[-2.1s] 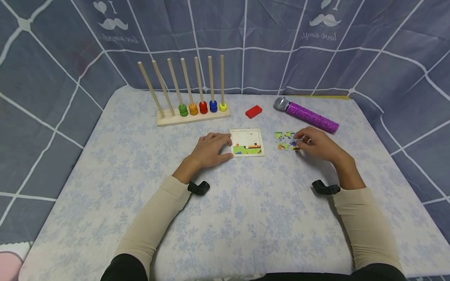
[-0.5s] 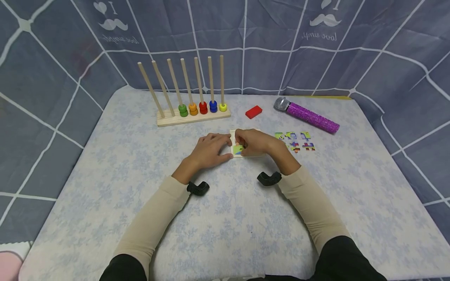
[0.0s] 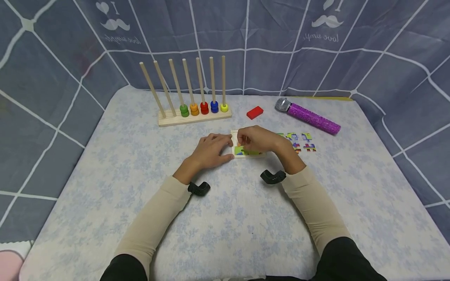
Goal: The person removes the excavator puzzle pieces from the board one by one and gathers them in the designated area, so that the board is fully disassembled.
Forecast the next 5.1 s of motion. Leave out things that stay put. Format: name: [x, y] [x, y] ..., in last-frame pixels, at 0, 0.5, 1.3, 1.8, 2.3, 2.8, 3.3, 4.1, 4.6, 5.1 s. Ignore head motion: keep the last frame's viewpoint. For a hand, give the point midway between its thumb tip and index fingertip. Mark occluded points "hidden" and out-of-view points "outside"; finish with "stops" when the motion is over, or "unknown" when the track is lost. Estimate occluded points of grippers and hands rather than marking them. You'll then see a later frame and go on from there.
green corner puzzle piece with blue patch: [239, 151] [239, 150] [249, 139] [281, 152] [284, 159] [283, 159] [283, 158] hidden hidden hidden
right hand: [241, 147] [239, 147] [250, 138] [285, 150] [286, 157] [284, 161] [284, 160] [263, 152] [248, 154] [248, 153]

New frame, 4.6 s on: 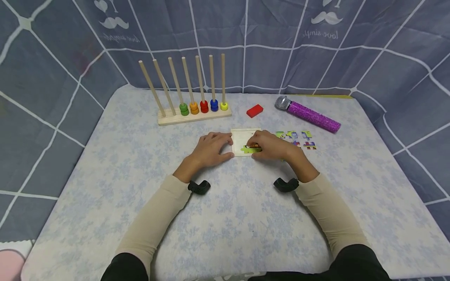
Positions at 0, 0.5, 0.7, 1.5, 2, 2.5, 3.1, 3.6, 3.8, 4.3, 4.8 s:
green edge puzzle piece: [248, 150] [248, 149] [248, 150] [248, 149] [247, 149] [255, 141] [298, 155] [298, 157] [299, 157] [299, 157] hidden
right hand: [248, 152] [248, 151] [248, 151] [251, 148] [250, 148] [258, 139] [303, 155] [303, 158] [302, 158] [302, 155] [271, 143]

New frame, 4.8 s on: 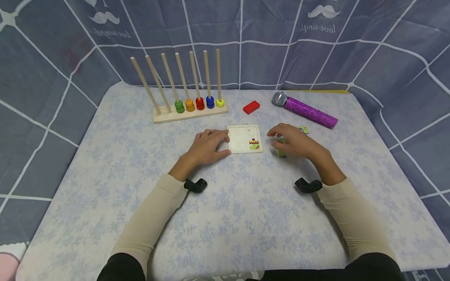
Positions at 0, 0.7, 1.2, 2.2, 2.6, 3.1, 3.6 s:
green corner puzzle piece with red stripe: [254, 144] [254, 143] [253, 145] [258, 142] [298, 146] [308, 153] [309, 154]
right hand: [268, 140] [250, 148] [252, 146] [259, 142] [300, 147] [310, 156] [310, 156]

